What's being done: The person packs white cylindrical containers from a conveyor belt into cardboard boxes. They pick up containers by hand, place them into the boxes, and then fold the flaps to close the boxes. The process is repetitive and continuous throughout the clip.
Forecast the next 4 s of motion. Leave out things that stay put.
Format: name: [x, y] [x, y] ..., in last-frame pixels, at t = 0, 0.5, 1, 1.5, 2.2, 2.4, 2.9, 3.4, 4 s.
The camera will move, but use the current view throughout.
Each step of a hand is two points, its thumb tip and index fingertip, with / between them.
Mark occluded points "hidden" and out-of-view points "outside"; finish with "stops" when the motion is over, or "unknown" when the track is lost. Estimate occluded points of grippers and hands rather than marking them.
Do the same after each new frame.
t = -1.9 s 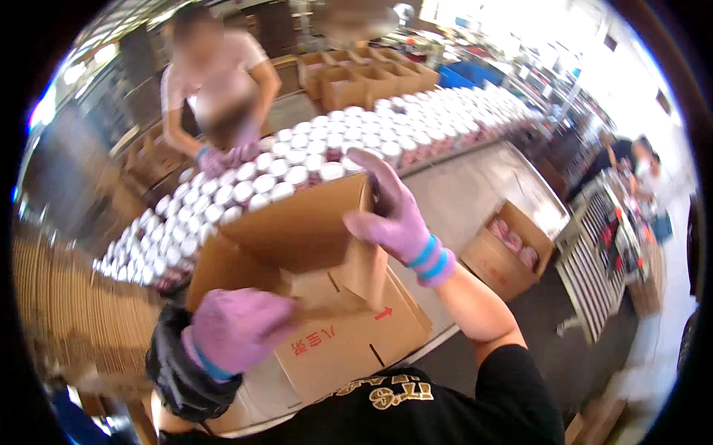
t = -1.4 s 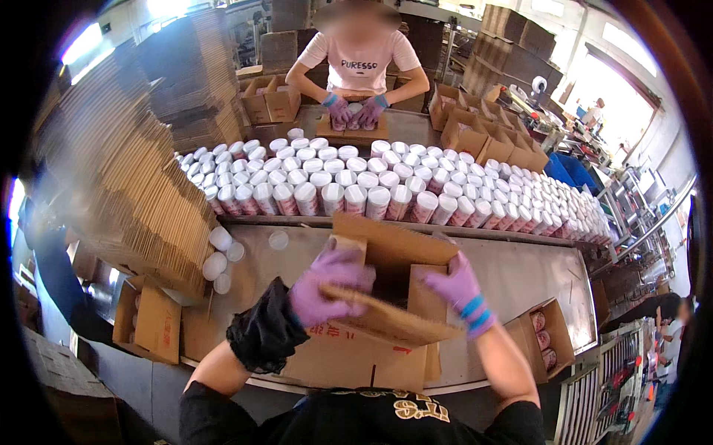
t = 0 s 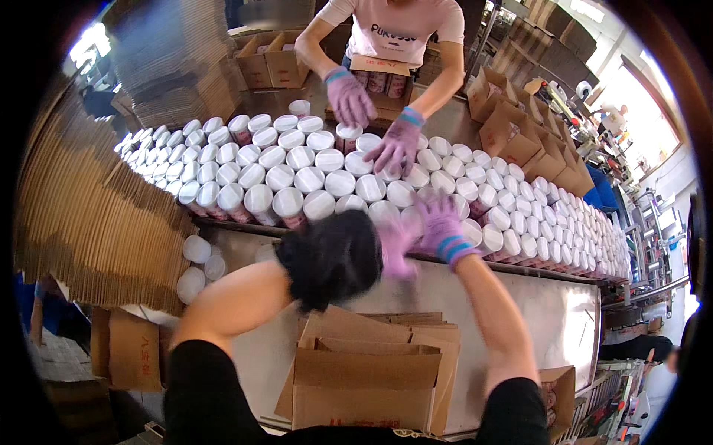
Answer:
cardboard box with red print: [365, 384] [365, 384] [365, 384] [365, 384] [365, 384] [365, 384] [396, 429] [486, 443] [545, 396]
cardboard box with red print: [555, 400] [555, 400] [555, 400] [555, 400] [555, 400] [555, 400] [555, 400] [555, 400] [595, 392]
white-lidded pink cans: [429, 222] [386, 298] hidden hidden hidden hidden hidden hidden hidden
white-lidded pink cans: hidden hidden [349, 221] [395, 233] [404, 319] [406, 349] [409, 424] outside [559, 404]
white-lidded pink cans: hidden hidden [284, 213] [331, 219] [345, 303] [351, 332] [367, 406] [495, 431] [567, 391]
left hand: [402, 282]/[405, 250] [353, 330]/[361, 281] [357, 419]/[384, 378] [363, 244]/[370, 204] [344, 357]/[356, 350] [284, 328]/[295, 324] [307, 383]/[327, 388] [473, 403]/[473, 408] [522, 354]/[514, 348]
right hand: [409, 243]/[412, 196] [389, 321]/[392, 265] [361, 398]/[365, 382] [380, 251]/[387, 210] [327, 376]/[322, 347] [397, 330]/[397, 299] outside outside [517, 420]/[539, 416]

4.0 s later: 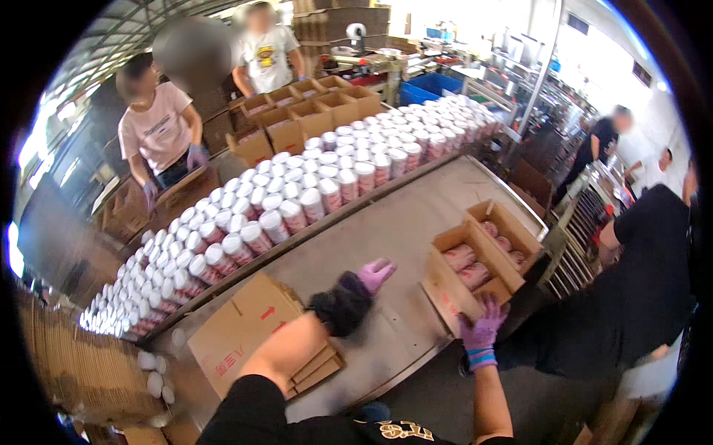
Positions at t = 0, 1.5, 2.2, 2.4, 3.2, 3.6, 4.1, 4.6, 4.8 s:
cardboard box with red print: [247, 334] [219, 335] [232, 365] [239, 371] [218, 358] stops
cardboard box with red print: [504, 236] [397, 331] hidden hidden hidden hidden hidden hidden hidden
white-lidded pink cans: hidden hidden hidden hidden [233, 253] [231, 311] hidden hidden hidden
white-lidded pink cans: hidden hidden hidden hidden [194, 269] [212, 339] hidden hidden hidden
white-lidded pink cans: hidden hidden hidden hidden hidden [258, 230] [258, 230] [252, 241] [244, 243]
white-lidded pink cans: hidden hidden hidden hidden hidden [177, 287] [177, 287] [201, 279] [195, 279]
left hand: [388, 263]/[389, 263] [216, 379]/[198, 349] [224, 375]/[189, 347] [210, 373]/[177, 340] [226, 275]/[215, 250] [229, 344]/[211, 311] [261, 352]/[266, 346] [231, 277]/[210, 251] [221, 292]/[205, 260]
right hand: [461, 316]/[478, 298] [249, 334]/[260, 263] [266, 352]/[250, 318] [297, 377]/[286, 319] [236, 270]/[227, 237] [239, 321]/[222, 286] [256, 351]/[256, 342] [261, 259]/[248, 228] [253, 260]/[243, 233]

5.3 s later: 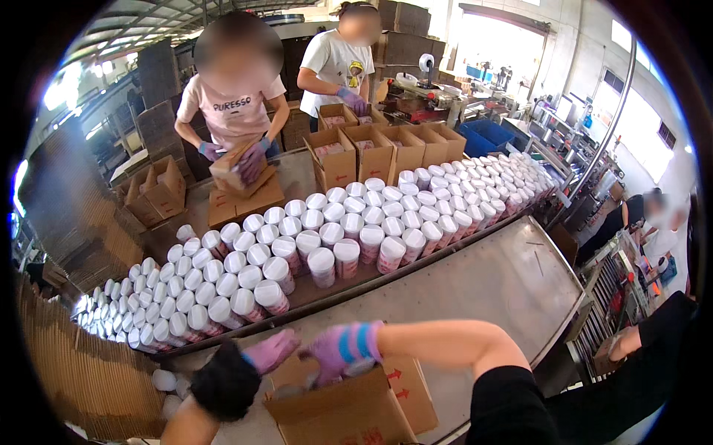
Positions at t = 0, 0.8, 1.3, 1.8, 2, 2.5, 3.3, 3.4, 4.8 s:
cardboard box with red print: [340, 414] [373, 409] [520, 355] [526, 350] stops
cardboard box with red print: [403, 389] [403, 389] [403, 389] [375, 441] [363, 435] outside outside outside [345, 426]
left hand: [301, 367]/[304, 350] [316, 415]/[328, 412] [468, 329]/[464, 324] [342, 408]/[338, 377] [351, 411]/[351, 397] outside/[382, 439] [337, 439]/[309, 407] [335, 443]/[309, 411] [313, 384]/[288, 343]
right hand: [322, 383]/[315, 359] [446, 425]/[427, 408] [526, 392]/[529, 379] [403, 374]/[420, 335] [391, 381]/[418, 342] [380, 366]/[403, 316] [416, 390]/[415, 355] [417, 401]/[412, 365] [325, 342]/[304, 306]

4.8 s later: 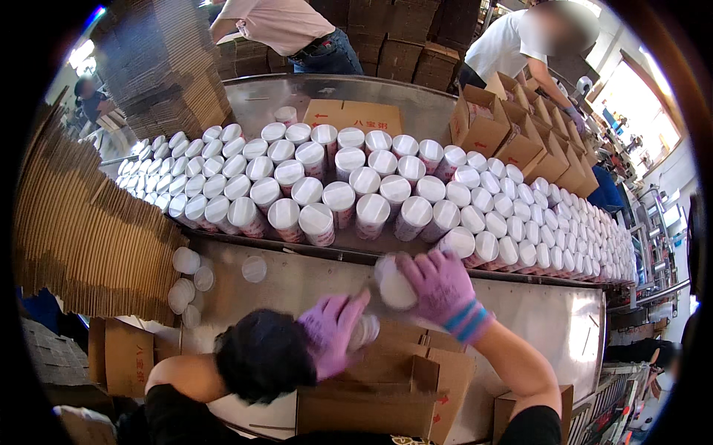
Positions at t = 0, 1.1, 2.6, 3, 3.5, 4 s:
cardboard box with red print: [533, 409] [533, 409] [533, 409] [533, 409] [610, 389] [611, 406]
cardboard box with red print: [368, 398] [368, 398] outside [511, 443] [572, 402] [575, 418]
cardboard box with red print: [440, 367] [440, 367] [440, 367] [440, 367] [397, 401] outside
white-lidded pink cans: [302, 222] [335, 316] hidden hidden hidden hidden
left hand: [364, 347]/[366, 293] [349, 332]/[356, 281] [487, 379]/[481, 384] [480, 406]/[478, 410] [409, 307]/[402, 290] [330, 389]/[333, 357]
right hand: [397, 306]/[400, 259] [399, 313]/[399, 268] outside outside [544, 420]/[566, 428] [386, 402]/[431, 374]

